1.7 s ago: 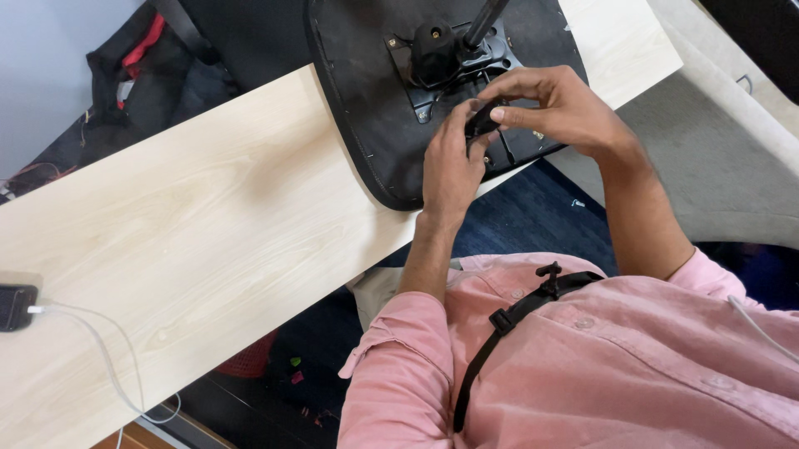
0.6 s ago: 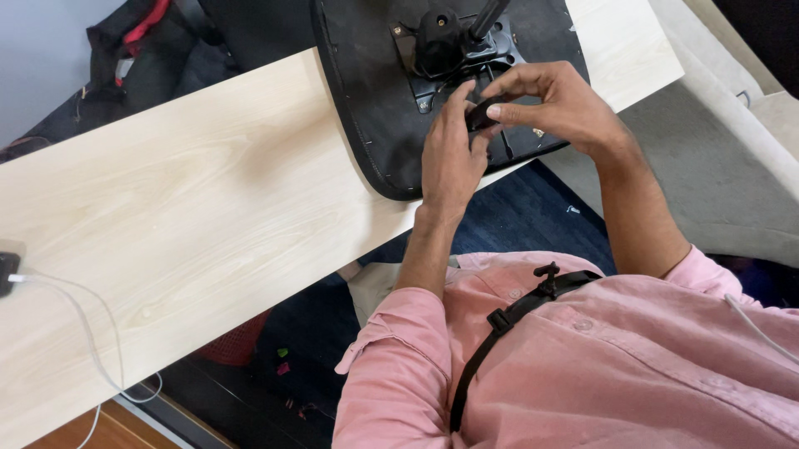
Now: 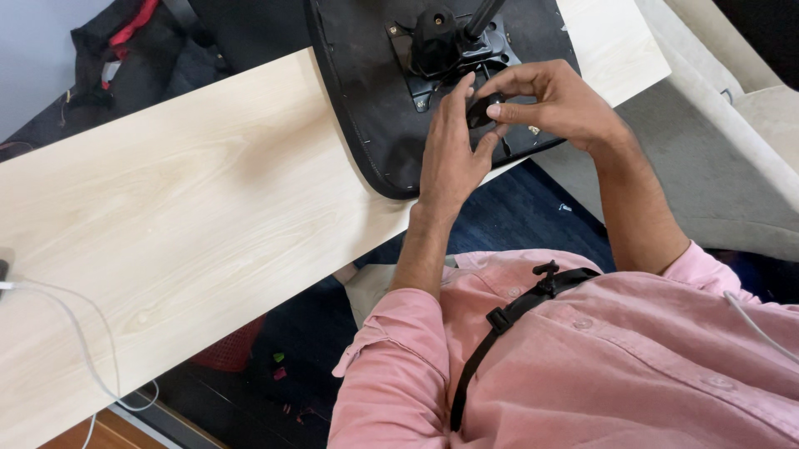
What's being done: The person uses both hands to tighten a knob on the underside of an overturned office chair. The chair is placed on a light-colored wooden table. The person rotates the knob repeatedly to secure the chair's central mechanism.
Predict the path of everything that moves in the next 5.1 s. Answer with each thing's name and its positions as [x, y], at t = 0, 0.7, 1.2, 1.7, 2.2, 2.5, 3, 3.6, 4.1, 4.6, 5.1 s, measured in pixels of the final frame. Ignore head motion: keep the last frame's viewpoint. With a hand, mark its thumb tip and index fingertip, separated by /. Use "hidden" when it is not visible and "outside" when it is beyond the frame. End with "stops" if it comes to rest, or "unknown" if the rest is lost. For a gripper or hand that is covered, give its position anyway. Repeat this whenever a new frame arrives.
left hand: [493, 132]/[467, 78] [492, 129]/[470, 76] [496, 126]/[468, 80] [494, 126]/[470, 79] [492, 125]/[471, 74] [490, 126]/[471, 74] [492, 131]/[457, 68] [487, 126]/[463, 74] [490, 123]/[462, 70] [497, 125]/[465, 69] [489, 117]/[460, 62]
right hand: [488, 112]/[476, 96] [493, 114]/[477, 94] [490, 118]/[479, 93] [489, 110]/[478, 94] [493, 105]/[478, 91] [493, 111]/[479, 92] [481, 117]/[470, 98] [482, 109]/[473, 92] [488, 106]/[475, 92] [486, 97]/[477, 87] [483, 101]/[472, 84]

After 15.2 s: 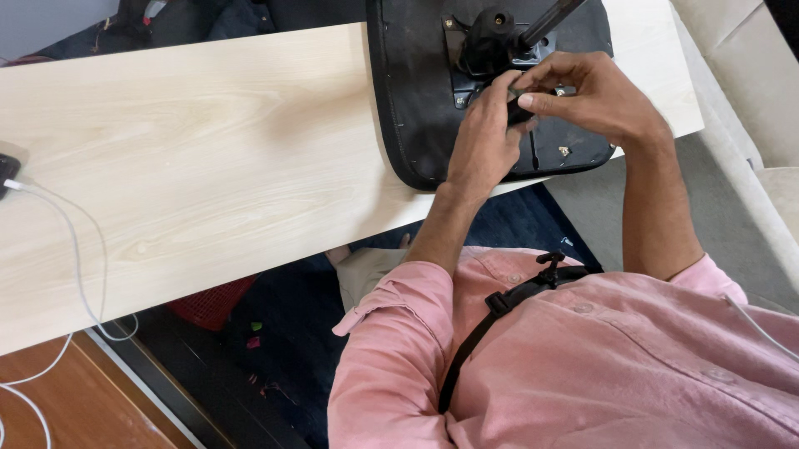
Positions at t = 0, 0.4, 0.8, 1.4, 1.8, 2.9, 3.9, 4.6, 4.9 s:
left hand: [531, 125]/[516, 67] [530, 122]/[509, 66] [527, 120]/[511, 65] [533, 121]/[511, 50] [533, 124]/[509, 56] [528, 120]/[513, 62] [532, 124]/[511, 62] [534, 132]/[516, 70] [526, 132]/[514, 74]

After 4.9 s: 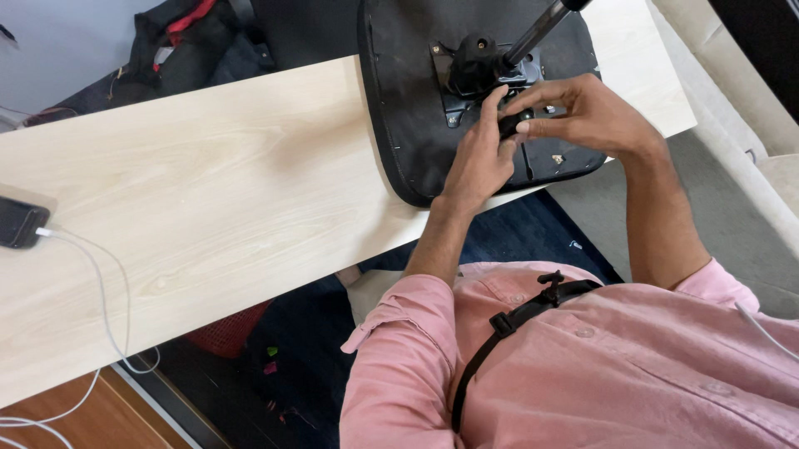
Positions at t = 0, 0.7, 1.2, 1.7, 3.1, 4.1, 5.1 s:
black plastic knob: [513, 123] [505, 129] [508, 142] [509, 144] [510, 140] [519, 140] [520, 134]
left hand: [519, 140]/[501, 85] [517, 143]/[499, 110] [519, 151]/[506, 124] [528, 152]/[505, 125] [515, 154]/[505, 128] [534, 162]/[514, 121] [524, 151]/[513, 104]
right hand: [518, 125]/[508, 109] [515, 136]/[506, 113] [523, 145]/[504, 123] [522, 152]/[506, 127] [526, 151]/[512, 121] [522, 136]/[515, 121] [530, 130]/[516, 117]

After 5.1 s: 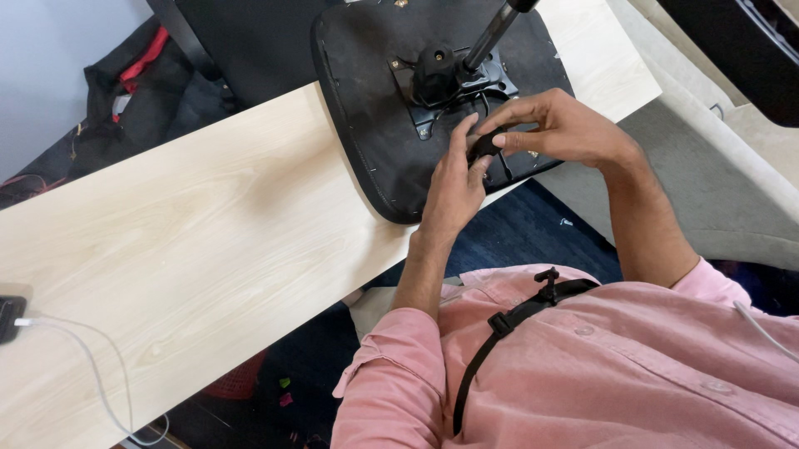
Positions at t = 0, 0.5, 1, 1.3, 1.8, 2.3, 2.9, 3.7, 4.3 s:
left hand: [493, 159]/[475, 114] [504, 163]/[471, 111] [498, 158]/[478, 111] [501, 163]/[477, 114] [497, 157]/[477, 109] [498, 158]/[474, 108] [495, 153]/[471, 106] [498, 155]/[479, 123] [495, 159]/[473, 133]

